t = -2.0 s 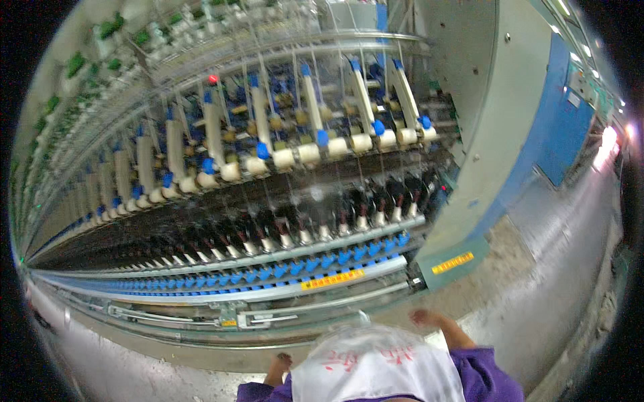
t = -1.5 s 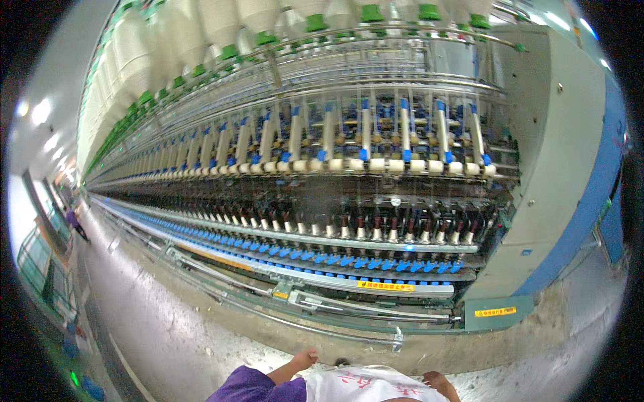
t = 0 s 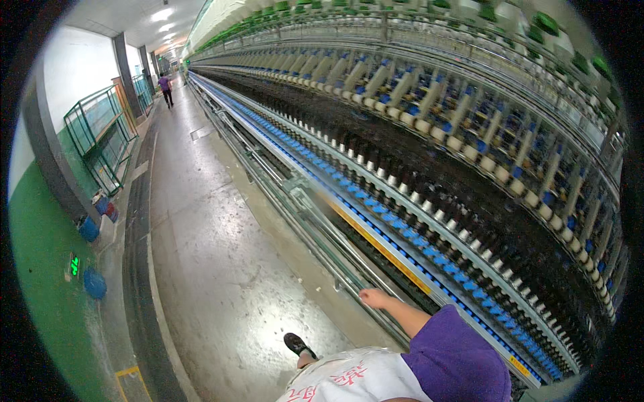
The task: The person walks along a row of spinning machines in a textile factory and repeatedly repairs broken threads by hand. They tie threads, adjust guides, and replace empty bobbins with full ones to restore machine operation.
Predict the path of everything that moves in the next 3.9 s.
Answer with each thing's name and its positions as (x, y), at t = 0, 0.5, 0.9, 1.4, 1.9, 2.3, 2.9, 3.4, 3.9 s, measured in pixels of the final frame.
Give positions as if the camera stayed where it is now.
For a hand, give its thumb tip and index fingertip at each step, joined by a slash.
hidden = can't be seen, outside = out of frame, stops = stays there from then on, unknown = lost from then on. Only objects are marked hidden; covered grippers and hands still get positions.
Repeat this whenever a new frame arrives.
left hand: (283, 397)/(282, 396) (200, 283)/(201, 284) (196, 248)/(196, 252) (181, 211)/(181, 215) (181, 166)/(182, 168) (179, 167)/(179, 170) (181, 128)/(182, 128) (176, 136)/(176, 137) (178, 111)/(178, 111)
right hand: (362, 300)/(362, 298) (339, 283)/(344, 284) (280, 223)/(283, 224) (239, 178)/(242, 180) (239, 164)/(242, 166) (215, 131)/(217, 132) (221, 134)/(223, 135) (203, 110)/(203, 111) (216, 120)/(216, 121)

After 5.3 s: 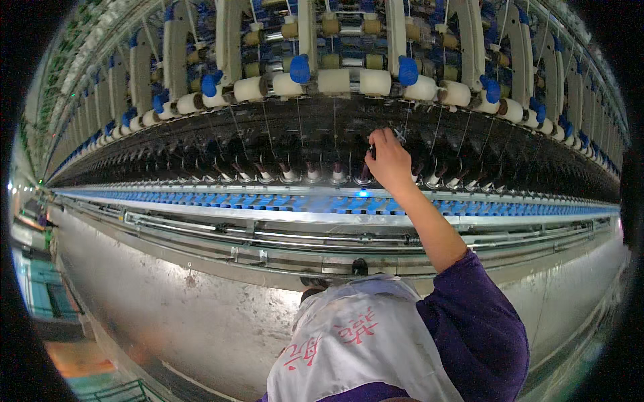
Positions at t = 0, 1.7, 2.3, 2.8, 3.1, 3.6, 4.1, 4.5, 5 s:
left hand: (292, 344)/(292, 341) (295, 151)/(300, 146) (363, 53)/(351, 46) (369, 50)/(355, 45) (367, 50)/(354, 44) (361, 53)/(352, 43) (365, 54)/(352, 45) (361, 53)/(348, 45) (356, 54)/(342, 47)
right hand: (371, 152)/(376, 141) (361, 152)/(371, 147) (367, 144)/(370, 152) (374, 219)/(380, 216) (429, 155)/(432, 144) (444, 120)/(442, 107) (404, 265)/(411, 241) (387, 135)/(389, 122) (373, 99)/(378, 105)

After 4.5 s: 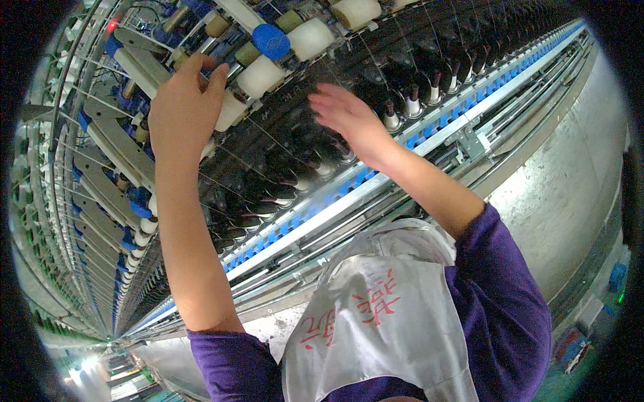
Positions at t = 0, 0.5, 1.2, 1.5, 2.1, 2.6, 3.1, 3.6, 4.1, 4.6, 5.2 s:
left hand: (222, 67)/(209, 68) (221, 71)/(207, 75) (225, 71)/(209, 73) (225, 72)/(211, 75) (251, 214)/(248, 201) (312, 307)/(318, 296) (314, 313)/(315, 300) (320, 249)/(327, 242) (350, 227)/(348, 225) (350, 181)/(358, 180) (299, 98)/(297, 96)
right hand: (327, 109)/(320, 93) (290, 82)/(299, 84) (294, 83)/(300, 83) (296, 82)/(301, 85) (341, 143)/(338, 132) (374, 167)/(370, 164) (383, 177)/(378, 174) (329, 238)/(320, 225) (362, 222)/(360, 217) (355, 152)/(340, 147) (308, 99)/(295, 106)

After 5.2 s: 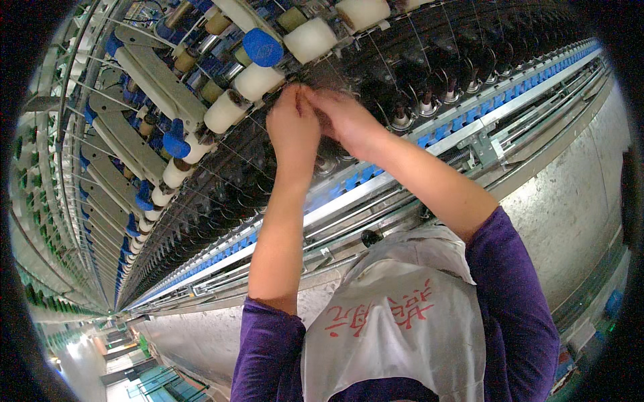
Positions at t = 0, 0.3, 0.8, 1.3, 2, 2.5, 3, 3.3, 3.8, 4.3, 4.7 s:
left hand: (303, 96)/(301, 92) (300, 116)/(301, 112) (298, 105)/(296, 102) (309, 129)/(309, 122) (304, 100)/(304, 97) (301, 102)/(306, 101) (296, 106)/(302, 104) (288, 111)/(296, 109) (284, 112)/(290, 107) (296, 129)/(300, 121) (278, 133)/(288, 129)
right hand: (311, 98)/(298, 104) (308, 138)/(306, 146) (305, 117)/(301, 124) (311, 140)/(311, 129) (299, 90)/(296, 91) (290, 93)/(292, 92) (284, 97)/(288, 94) (278, 105)/(284, 101) (286, 102)/(285, 104) (300, 118)/(296, 121) (297, 109)/(291, 108)

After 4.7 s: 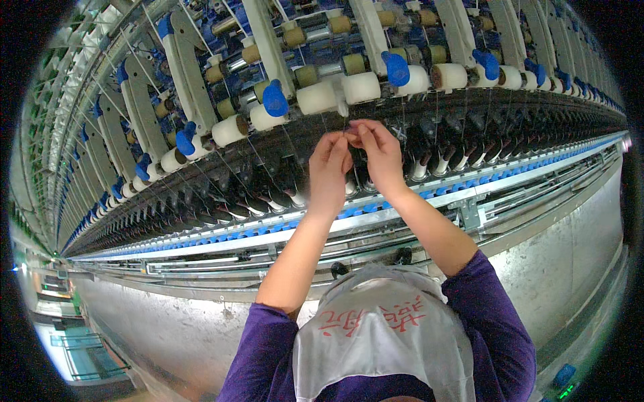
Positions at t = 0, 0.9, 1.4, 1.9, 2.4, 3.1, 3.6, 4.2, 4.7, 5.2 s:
white cotton fiber strand: (343, 109) (341, 106) (346, 111) (402, 147) hidden hidden hidden hidden hidden hidden
left hand: (342, 140)/(350, 140) (253, 360)/(254, 357) (274, 345)/(276, 338) (287, 329)/(290, 321) (297, 315)/(301, 307) (300, 289)/(300, 281) (294, 268)/(295, 261) outside outside (326, 68)/(345, 49)
right hand: (361, 127)/(353, 124) (344, 111)/(341, 106) (353, 119)/(354, 117) (426, 166)/(423, 163) (437, 240)/(440, 237) (344, 101)/(321, 82) (429, 229)/(428, 224) (408, 9)/(415, 7) (407, 5)/(415, 6) (409, 5)/(410, 4)

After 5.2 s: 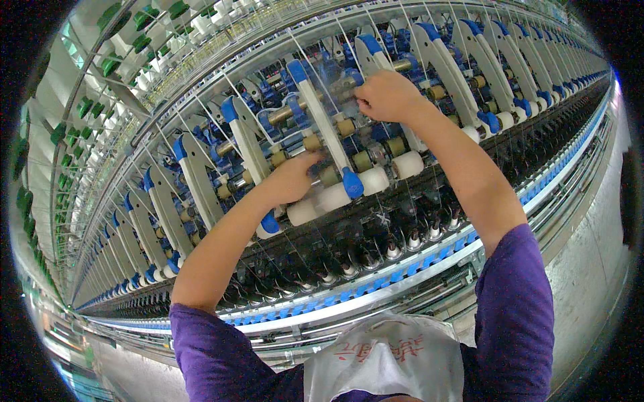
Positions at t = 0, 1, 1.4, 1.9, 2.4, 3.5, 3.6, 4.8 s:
empty green bobbin tube: hidden hidden outside outside (223, 56) (152, 244) (153, 249) (93, 389)
white cotton fiber strand: hidden hidden hidden hidden hidden (417, 211) (439, 217) hidden
left hand: (309, 178)/(323, 156) (310, 180)/(324, 164) (294, 133)/(300, 117) outside outside (175, 245)/(175, 213) (177, 246)/(177, 215) unknown
right hand: (364, 104)/(366, 100) (366, 102)/(373, 100) (364, 107)/(372, 106) (366, 110)/(374, 107) (365, 107)/(373, 105) (433, 203)/(430, 206) (453, 216)/(448, 216) (426, 279)/(426, 278)

